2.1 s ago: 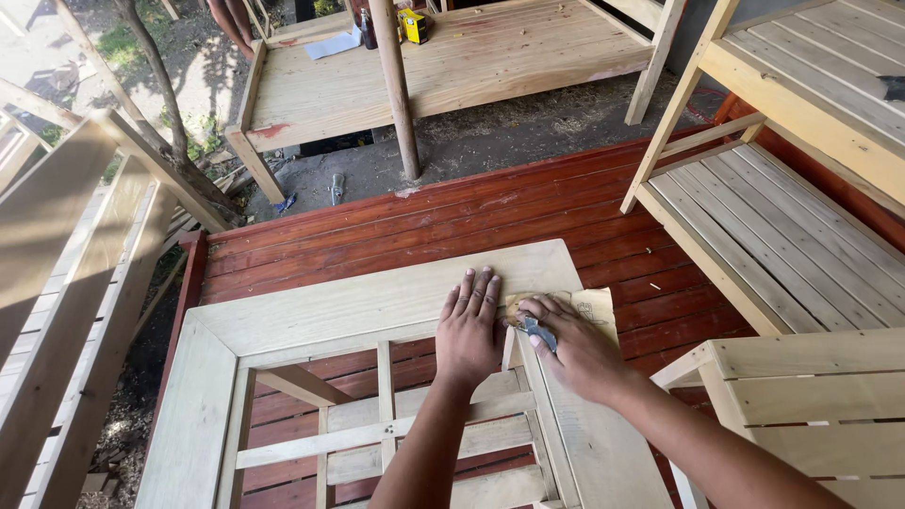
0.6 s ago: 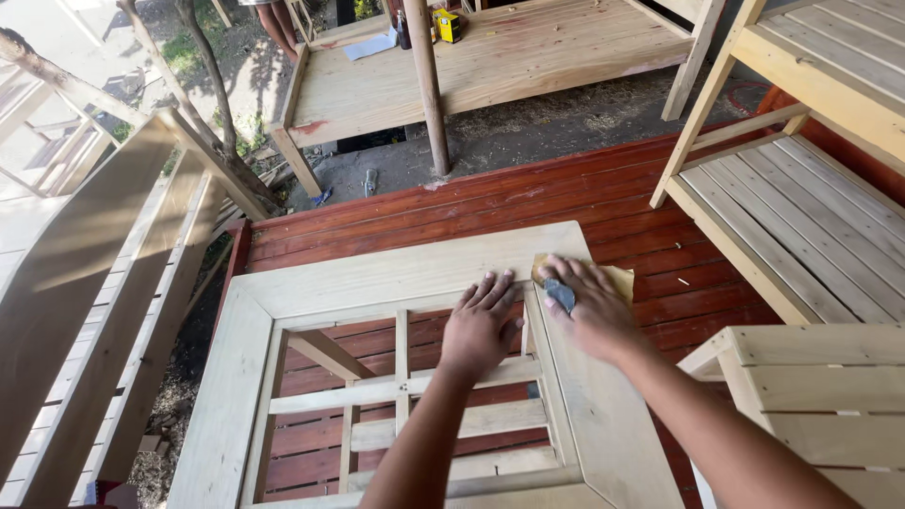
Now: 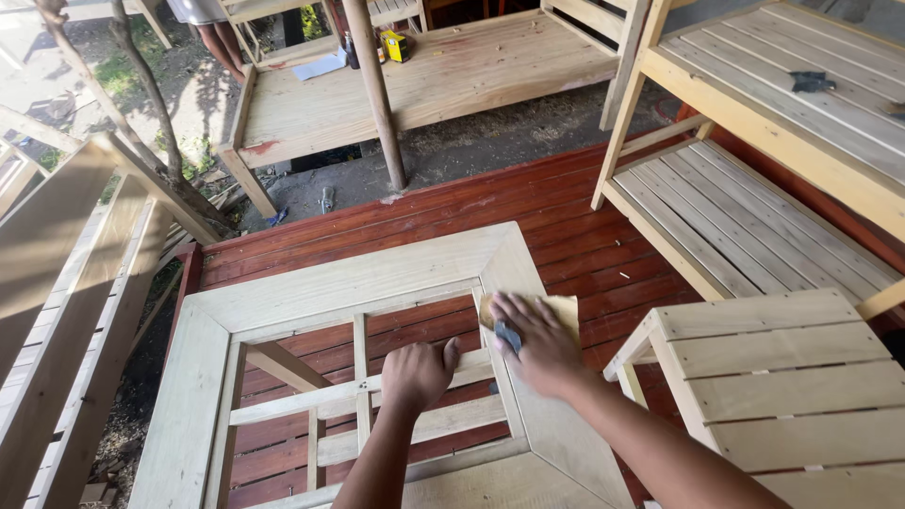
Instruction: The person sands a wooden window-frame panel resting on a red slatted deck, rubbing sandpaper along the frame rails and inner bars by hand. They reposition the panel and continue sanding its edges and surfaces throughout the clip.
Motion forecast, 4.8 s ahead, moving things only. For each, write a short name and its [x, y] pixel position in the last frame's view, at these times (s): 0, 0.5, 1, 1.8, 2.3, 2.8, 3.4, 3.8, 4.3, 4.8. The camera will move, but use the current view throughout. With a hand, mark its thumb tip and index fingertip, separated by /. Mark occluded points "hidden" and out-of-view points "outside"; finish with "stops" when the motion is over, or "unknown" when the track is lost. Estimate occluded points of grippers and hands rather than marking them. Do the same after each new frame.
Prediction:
worn tan sheet of sandpaper: [529, 321] [541, 311] [544, 320] [445, 270] [479, 377] [479, 383] [475, 352] [474, 396] [485, 397] [490, 371]
left hand: [455, 338]/[441, 370] [458, 338]/[452, 361] [459, 345]/[440, 386] [454, 284]/[449, 274] [522, 388]/[511, 338] [525, 382]/[502, 339] [525, 329]/[502, 291] [523, 377]/[505, 331] [532, 383]/[523, 334] [542, 359]/[534, 313]
right hand: [497, 339]/[494, 300] [496, 323]/[502, 289] [509, 340]/[503, 309] [529, 315]/[534, 286] [544, 330]/[552, 308] [534, 330]/[541, 307] [529, 324]/[534, 301] [528, 319]/[533, 300] [532, 322]/[528, 305] [542, 323]/[522, 312]

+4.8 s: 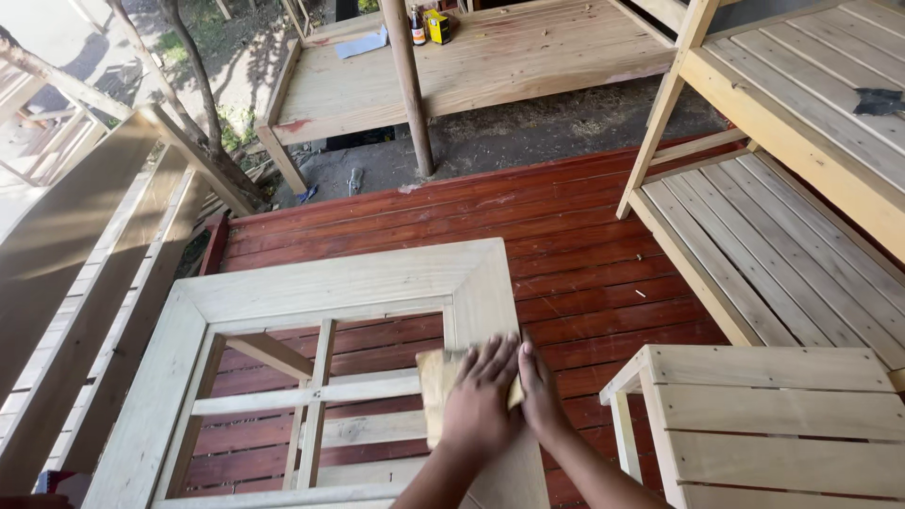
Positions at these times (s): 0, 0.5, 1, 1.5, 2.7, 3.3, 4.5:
worn tan sheet of sandpaper: [464, 390] [467, 304] [478, 333] [478, 346] [467, 499] [459, 488] [445, 387]
left hand: [520, 385]/[518, 335] [521, 311]/[516, 268] [532, 345]/[528, 310] [532, 345]/[527, 304] outside/[535, 448] outside/[532, 465] [482, 392]/[486, 353]
right hand: [529, 345]/[514, 328] [527, 349]/[518, 334] [528, 381]/[515, 365] [534, 407]/[524, 378] [541, 431]/[556, 390] [549, 417]/[562, 393] [549, 425]/[552, 417]

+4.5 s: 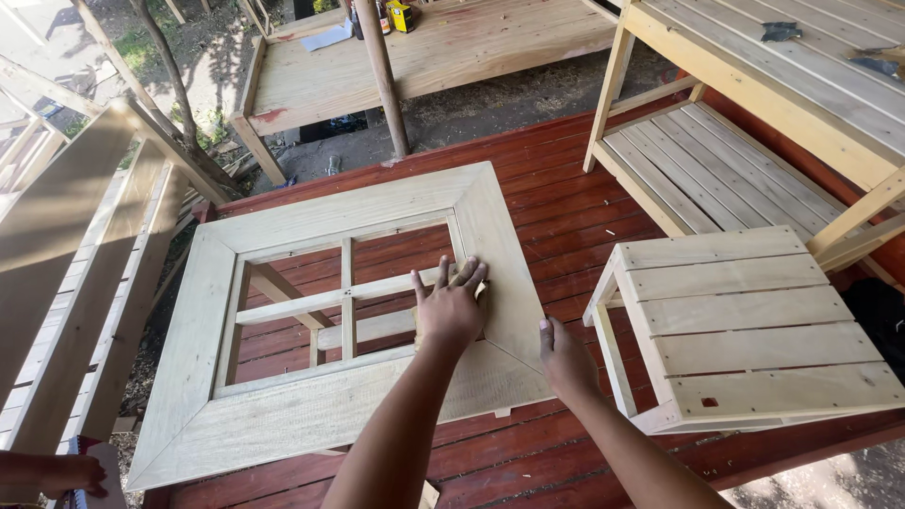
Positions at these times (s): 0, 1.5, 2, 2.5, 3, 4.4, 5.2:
worn tan sheet of sandpaper: [452, 297] [484, 315] [477, 308] [484, 310] [490, 329] [472, 377] [459, 380]
left hand: [485, 295]/[485, 266] [540, 333]/[537, 287] [532, 312]/[528, 272] [538, 325]/[537, 291] [541, 347]/[543, 305] [521, 361]/[492, 324] [506, 378]/[509, 343]
right hand: [543, 324]/[544, 324] [563, 327]/[577, 308] [598, 334]/[557, 335] [608, 337]/[563, 345] [608, 325]/[565, 340] [555, 301]/[542, 325] [546, 311]/[536, 322]

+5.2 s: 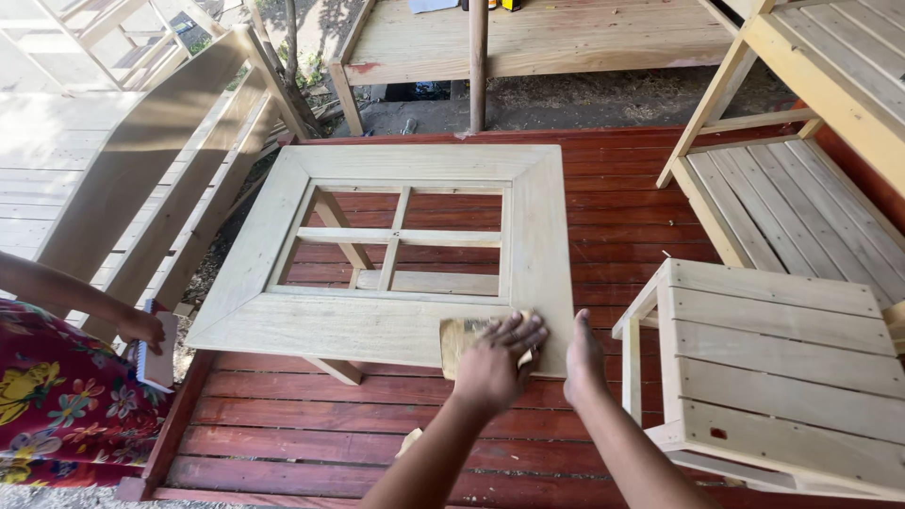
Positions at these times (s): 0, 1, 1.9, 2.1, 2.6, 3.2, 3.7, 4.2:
worn tan sheet of sandpaper: [481, 346] [500, 361] [507, 315] [492, 372] [516, 368] [463, 361] [477, 340] [482, 296]
left hand: [526, 357]/[537, 327] [549, 368]/[540, 316] [558, 308]/[548, 265] [539, 388]/[543, 344] [552, 370]/[556, 320] [502, 369]/[514, 323] [538, 336]/[531, 299] [529, 298]/[533, 267]
right hand: [582, 307]/[569, 317] [606, 299]/[568, 307] [591, 298]/[553, 300] [592, 293]/[559, 295] [590, 296]/[589, 278] [541, 334]/[553, 292] stops

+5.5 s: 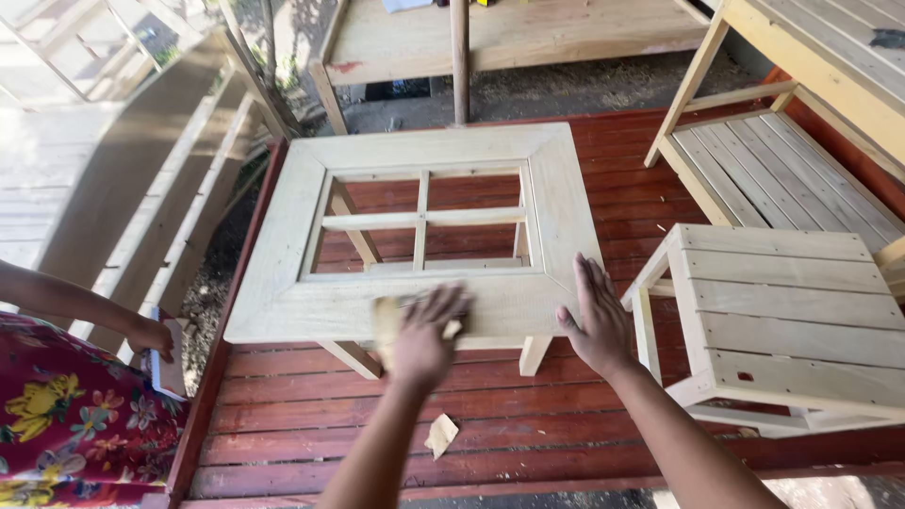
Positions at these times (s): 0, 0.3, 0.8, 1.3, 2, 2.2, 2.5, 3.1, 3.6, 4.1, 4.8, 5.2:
worn tan sheet of sandpaper: [410, 327] [423, 323] [335, 323] [391, 299] [455, 307] [449, 306] [293, 308] [268, 332] [298, 333] [301, 277] [306, 282] [308, 276]
left hand: [457, 333]/[466, 298] [464, 320]/[455, 271] [390, 297]/[387, 287] [441, 266]/[435, 274] [509, 281]/[490, 259] [500, 295]/[499, 274] [351, 289]/[354, 280] [310, 336]/[323, 295] [345, 347]/[350, 304] [344, 268]/[339, 237] [346, 281]/[352, 255] [343, 276]/[346, 256]
right hand: [556, 313]/[580, 256] [553, 310]/[574, 254] [556, 310]/[571, 254] [551, 309]/[568, 255] [562, 299]/[585, 251] [572, 299]/[599, 255] [530, 301]/[568, 250] [420, 300]/[435, 255] [429, 302]/[439, 272] [425, 309]/[439, 276] [403, 298]/[421, 272] [400, 297]/[421, 276]

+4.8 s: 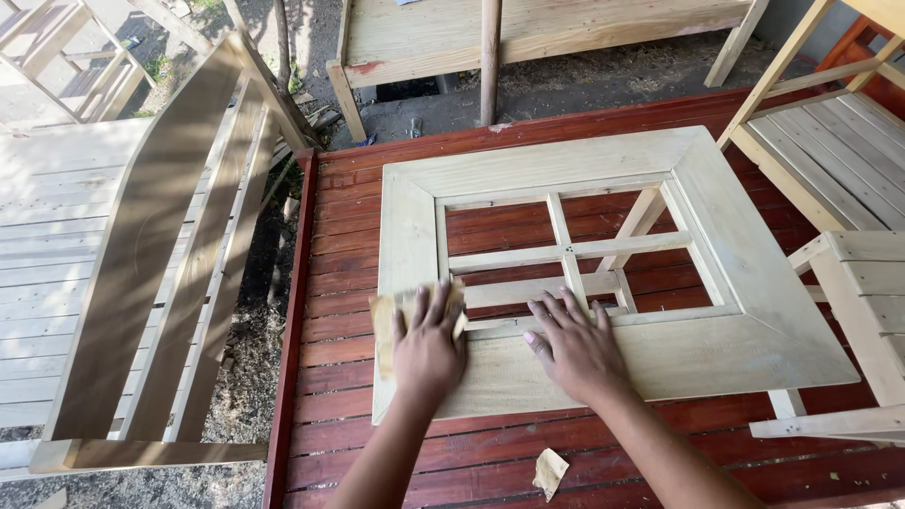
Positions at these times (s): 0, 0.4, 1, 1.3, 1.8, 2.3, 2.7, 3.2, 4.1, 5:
worn tan sheet of sandpaper: [413, 322] [412, 315] [406, 237] [406, 269] [403, 275] [403, 278] [404, 285] [385, 262] [489, 375] [355, 382]
left hand: [460, 318]/[458, 287] [452, 313]/[448, 288] [448, 228]/[444, 202] [449, 261]/[449, 235] [447, 269]/[444, 247] [449, 280]/[441, 248] [453, 280]/[442, 248] [422, 270]/[413, 242] [521, 399]/[513, 340] [379, 370]/[368, 342]
right hand: [528, 334]/[536, 301] [528, 334]/[537, 305] [527, 336]/[536, 306] [526, 340]/[538, 313] [524, 338]/[537, 314] [524, 339]/[537, 310] [525, 335]/[539, 307] [531, 329]/[543, 304] [548, 313]/[546, 297] [634, 320]/[634, 285]

